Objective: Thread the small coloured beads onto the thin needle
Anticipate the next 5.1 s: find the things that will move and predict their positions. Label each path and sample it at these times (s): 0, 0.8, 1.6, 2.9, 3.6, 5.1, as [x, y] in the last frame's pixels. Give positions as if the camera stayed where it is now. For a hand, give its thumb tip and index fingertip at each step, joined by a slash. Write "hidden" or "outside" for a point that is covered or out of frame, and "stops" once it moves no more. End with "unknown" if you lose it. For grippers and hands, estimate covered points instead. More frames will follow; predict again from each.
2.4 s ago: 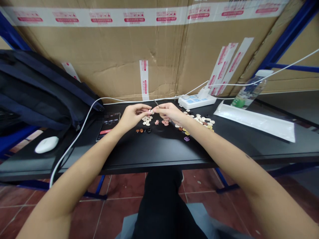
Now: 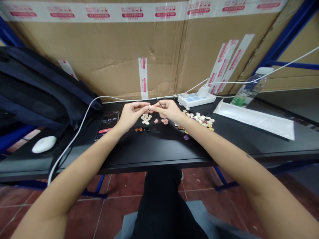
thin needle: [159, 103] [157, 104] [154, 104] [160, 112] [160, 114] [165, 106]
white button bead: [150, 108] [149, 110] [151, 111] [157, 108] hidden [151, 113]
left hand: [152, 108]/[150, 105] [153, 114]/[151, 110] [155, 116]/[153, 112] [149, 114]/[151, 114] [149, 113]/[150, 114] [155, 117]/[154, 113]
right hand: [149, 107]/[152, 110] [149, 111]/[151, 114] [150, 111]/[152, 114] [163, 110]/[159, 109] [157, 117]/[155, 116] [151, 116]/[154, 110]

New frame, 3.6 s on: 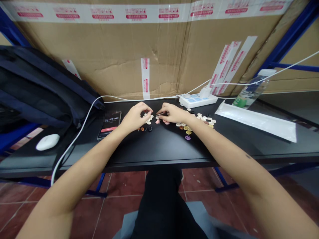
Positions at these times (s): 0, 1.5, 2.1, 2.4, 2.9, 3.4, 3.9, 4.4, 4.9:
thin needle: [161, 114] [167, 106] [161, 100] [156, 109] [154, 111] [153, 111] [153, 111] [153, 109] [161, 101]
white button bead: hidden [152, 113] [148, 111] stops
left hand: [151, 113]/[152, 113] [157, 117]/[156, 113] [153, 116]/[149, 111] [151, 115]/[147, 111] stops
right hand: [159, 116]/[156, 116] [153, 115]/[156, 110] [167, 105]/[161, 105] [161, 111]/[157, 110] [161, 112]/[156, 109] [163, 113]/[155, 111] [162, 115]/[154, 111] [164, 117]/[155, 109] [164, 104]/[163, 108]

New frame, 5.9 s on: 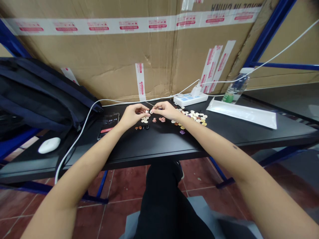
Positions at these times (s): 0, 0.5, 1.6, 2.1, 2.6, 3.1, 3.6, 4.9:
thin needle: [151, 104] [153, 107] [152, 110] [152, 113] [154, 116] [158, 106] [157, 108] hidden
yellow button bead: [161, 109] [161, 109] [161, 109] [161, 109] [161, 109] [161, 109] [161, 110] [147, 114]
left hand: [152, 116]/[149, 112] [138, 114]/[137, 111] [128, 116]/[132, 116] [129, 114]/[135, 114] [130, 113]/[135, 113] [131, 112]/[136, 112] [132, 112]/[136, 112] [151, 117]/[149, 113]
right hand: [149, 111]/[152, 113] [155, 111]/[156, 111] [155, 114]/[155, 115] [156, 116]/[155, 117] [153, 119]/[151, 119] [164, 108]/[161, 107] [161, 111]/[159, 111] [146, 115]/[149, 115]

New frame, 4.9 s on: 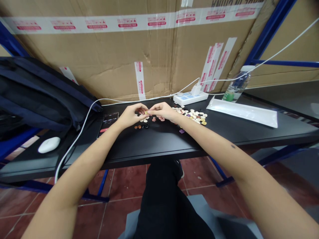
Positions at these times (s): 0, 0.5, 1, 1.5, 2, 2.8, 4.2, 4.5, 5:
thin needle: hidden [151, 108] [151, 109] [150, 110] [149, 109] hidden [155, 107] [156, 107] [159, 104]
yellow button bead: [147, 113] [143, 109] [144, 110] [144, 112] [143, 110] [148, 112] hidden hidden [158, 110]
right hand: [145, 114]/[149, 114] [157, 108]/[155, 109] [155, 108]/[153, 110] [157, 112]/[154, 112] [158, 111]/[154, 110] [147, 113]/[151, 115] [158, 110]/[159, 110] [159, 110]/[159, 112] [163, 106]/[162, 107]

